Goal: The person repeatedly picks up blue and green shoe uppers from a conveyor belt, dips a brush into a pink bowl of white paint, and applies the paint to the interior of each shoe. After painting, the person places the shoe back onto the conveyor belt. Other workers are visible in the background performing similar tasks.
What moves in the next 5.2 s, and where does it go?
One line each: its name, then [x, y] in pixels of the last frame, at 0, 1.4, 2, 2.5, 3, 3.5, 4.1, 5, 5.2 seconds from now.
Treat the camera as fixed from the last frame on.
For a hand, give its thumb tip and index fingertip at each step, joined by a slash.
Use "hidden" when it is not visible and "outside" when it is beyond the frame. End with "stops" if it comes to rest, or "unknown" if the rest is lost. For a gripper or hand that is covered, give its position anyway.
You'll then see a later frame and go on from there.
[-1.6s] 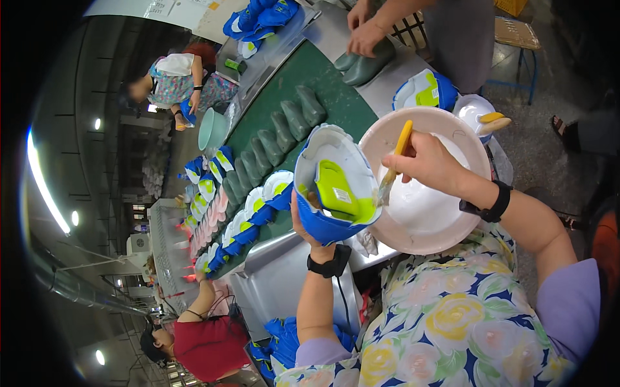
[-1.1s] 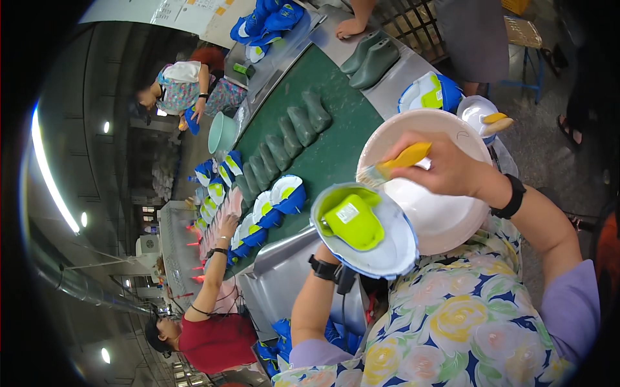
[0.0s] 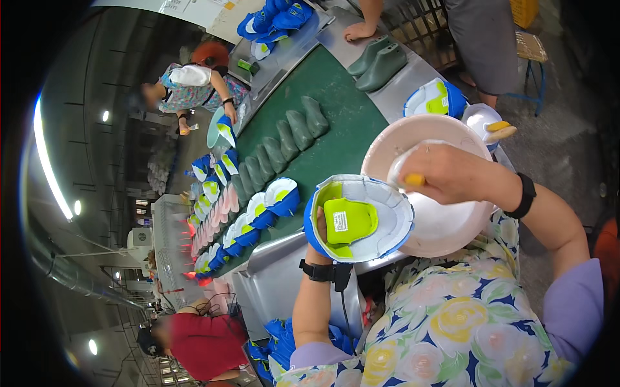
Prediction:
yellow-handled brush: [411, 180] [437, 175] [432, 201] [443, 206] [416, 169] [406, 194] [398, 141] [400, 169] [404, 160]
blue and green shoe upper: [358, 219] [283, 194] stops
stack of blue shoe uppers: hidden [307, 346] [316, 328] [288, 282] [285, 276] stops
blue and green shoe upper: hidden hidden hidden hidden [294, 260] [292, 262] [353, 212] [333, 185] [342, 189]
left hand: [320, 203]/[341, 188] [251, 339]/[235, 324] [329, 351]/[309, 350] [297, 262]/[277, 246] [324, 258]/[322, 245] [268, 256]/[254, 242] [335, 200]/[338, 177] [316, 191]/[300, 176] [320, 187]/[323, 172]
right hand: [410, 191]/[405, 183] [436, 168]/[435, 163] [434, 198]/[431, 190] [445, 207]/[443, 197] [414, 174]/[420, 164] [405, 204]/[407, 193] [398, 155]/[400, 139] [394, 172]/[400, 168] [400, 172]/[398, 156]

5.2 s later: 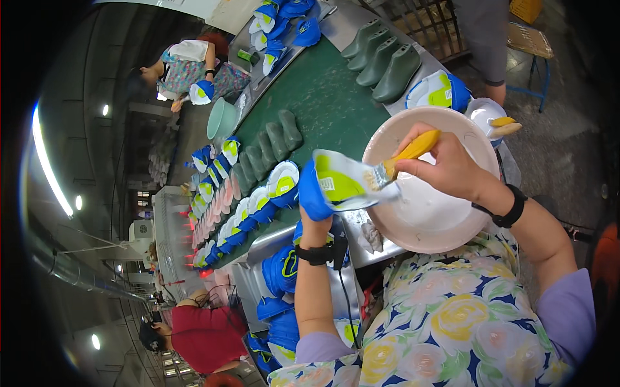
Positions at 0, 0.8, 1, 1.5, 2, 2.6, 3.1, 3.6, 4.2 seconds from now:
yellow-handled brush: [403, 158] [402, 156] [406, 151] [386, 157] [416, 161] [439, 161] [407, 195] [413, 203] [399, 138]
blue and green shoe upper: [341, 184] [373, 211] [371, 213] [374, 215] [323, 177] [296, 169] stops
blue and green shoe upper: [307, 233] [307, 233] [307, 233] [307, 233] [307, 233] [307, 233] [313, 240] [313, 238] [333, 208]
left hand: [319, 181]/[322, 166] [338, 196]/[356, 183] [334, 195]/[350, 181] [331, 191]/[350, 178] [307, 187]/[299, 178] [308, 207]/[302, 198] [322, 257]/[300, 242] [327, 240]/[314, 227] [324, 209]/[326, 194]
right hand: [398, 170]/[397, 153] [400, 160]/[403, 147] [407, 162]/[402, 149] [390, 169]/[397, 156] [412, 162]/[419, 154] [436, 164]/[440, 158] [409, 207]/[412, 196] [417, 209]/[416, 202] [400, 148]/[403, 135]

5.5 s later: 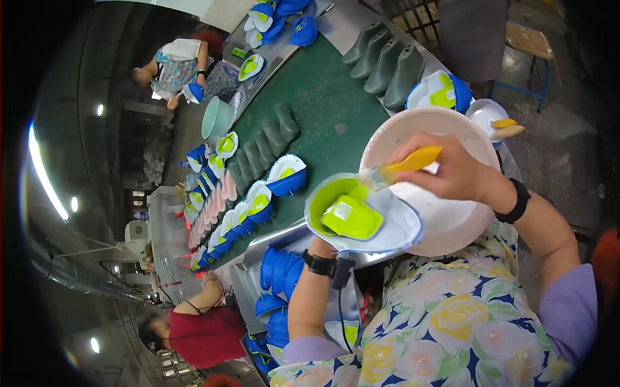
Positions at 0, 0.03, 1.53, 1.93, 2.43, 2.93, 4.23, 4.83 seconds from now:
yellow-handled brush: [400, 167] [395, 174] [414, 136] [459, 147] [464, 151] [429, 171] [414, 181] [427, 182]
stack of blue shoe uppers: [281, 272] [281, 272] [281, 272] [281, 272] [281, 272] [284, 284] [300, 263] [300, 263]
blue and green shoe upper: [363, 214] [370, 218] [355, 185] [312, 149] [294, 174] stops
blue and green shoe upper: hidden hidden hidden hidden hidden hidden [278, 295] [319, 231]
left hand: [331, 196]/[353, 181] [336, 197]/[360, 184] [327, 185]/[337, 166] [319, 164]/[295, 152] [278, 226]/[270, 221] [304, 272]/[279, 261] [262, 303]/[252, 298] [302, 238]/[295, 222]
right hand: [398, 183]/[395, 168] [396, 188]/[392, 173] [410, 141]/[413, 129] [458, 146]/[463, 143] [464, 148]/[466, 143] [429, 170]/[431, 163] [416, 187]/[418, 177] [437, 192]/[432, 184]

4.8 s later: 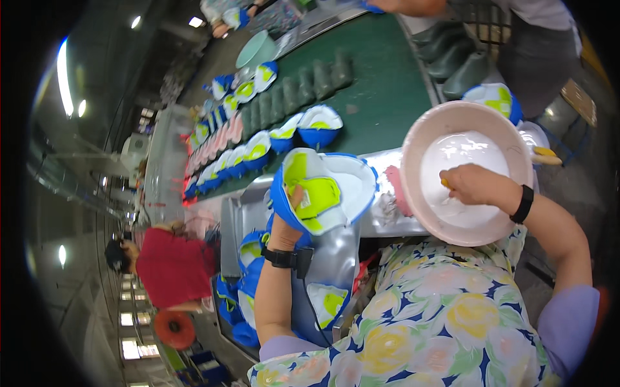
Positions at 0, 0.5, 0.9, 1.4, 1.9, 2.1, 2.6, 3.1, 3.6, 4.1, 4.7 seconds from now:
yellow-handled brush: [446, 182] [470, 120] [465, 132] [458, 140] [468, 142] [441, 164] [471, 134] [475, 159] [468, 134] [490, 160] [482, 159]
blue and green shoe upper: [325, 191] [413, 163] [405, 134] [408, 129] [418, 186] [430, 208] [430, 181] [418, 171] [373, 134] [337, 113] [327, 118]
left hand: [305, 191]/[302, 173] [387, 151]/[387, 128] [371, 144]/[373, 132] [368, 150]/[351, 132] [404, 178]/[410, 149] [421, 194]/[429, 168] [411, 173]/[412, 147] [394, 162]/[393, 138] [357, 152]/[348, 135] [339, 128]/[323, 122] [282, 244]/[285, 220]
right hand: [451, 195]/[450, 185] [464, 131]/[473, 121] [462, 129]/[465, 133] [453, 140]/[455, 138] [467, 156]/[470, 142] [440, 178]/[442, 161] [470, 141]/[474, 131] [476, 163]/[476, 153] [466, 134]/[474, 134] [490, 159]/[494, 154] [483, 156]/[486, 153]

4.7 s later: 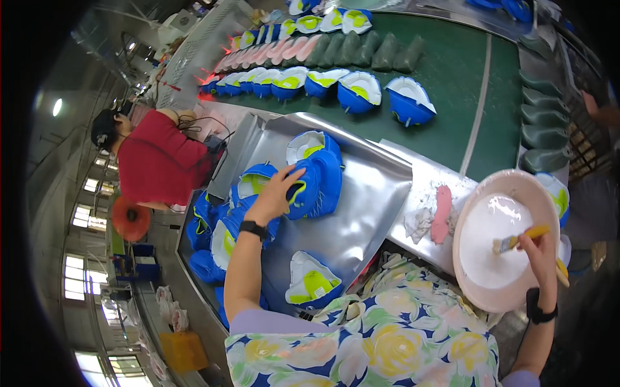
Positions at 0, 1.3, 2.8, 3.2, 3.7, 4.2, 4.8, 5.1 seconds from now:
yellow-handled brush: [520, 239] [556, 207] [543, 203] [553, 219] [552, 219] [542, 230] [525, 251] [524, 256]
blue and green shoe upper: [307, 189] [463, 184] [477, 221] [482, 222] [484, 218] [445, 142] [432, 109] [432, 109]
left hand: [287, 196]/[305, 173] [474, 164]/[478, 146] [481, 194]/[491, 195] [481, 182]/[491, 178] [477, 176]/[488, 170] [422, 145]/[426, 137] [396, 129]/[383, 113] [293, 144]/[298, 123]
right hand: [523, 237]/[526, 237] [552, 212]/[557, 206] [539, 209]/[547, 205] [548, 224]/[554, 214] [546, 227]/[555, 222] [543, 229]/[543, 229] [525, 253]/[527, 253] [525, 256]/[529, 254]

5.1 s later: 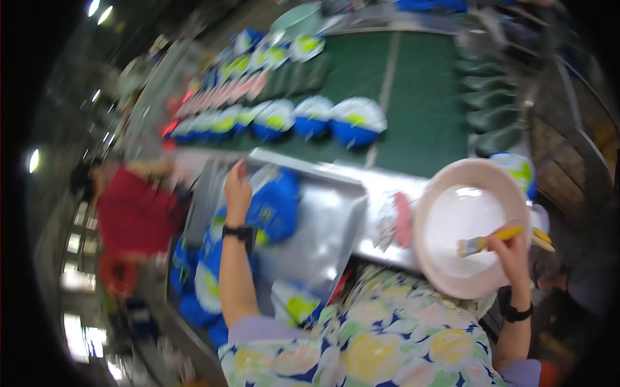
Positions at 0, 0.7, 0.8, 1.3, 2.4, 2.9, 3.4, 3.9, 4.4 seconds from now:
yellow-handled brush: [489, 241] [482, 207] [461, 200] [447, 227] [493, 208] [521, 210] [500, 196] [513, 202] [511, 178]
blue and green shoe upper: [274, 211] [308, 221] [340, 238] [345, 204] [424, 163] [433, 228] [445, 225] [436, 217] [410, 200]
left hand: [242, 184]/[242, 163] [294, 232]/[298, 220] [323, 244]/[333, 231] [319, 190]/[326, 178] [386, 153]/[389, 137] [423, 189]/[441, 189] [429, 196]/[445, 191] [417, 169]/[432, 175] [393, 164]/[403, 157]
right hand: [490, 241]/[494, 238] [481, 210]/[486, 209] [457, 204]/[464, 204] [446, 235]/[450, 227] [495, 205]/[488, 208] [513, 221]/[524, 211] [495, 201]/[504, 196] [513, 213]/[516, 206] [506, 187]/[509, 186]

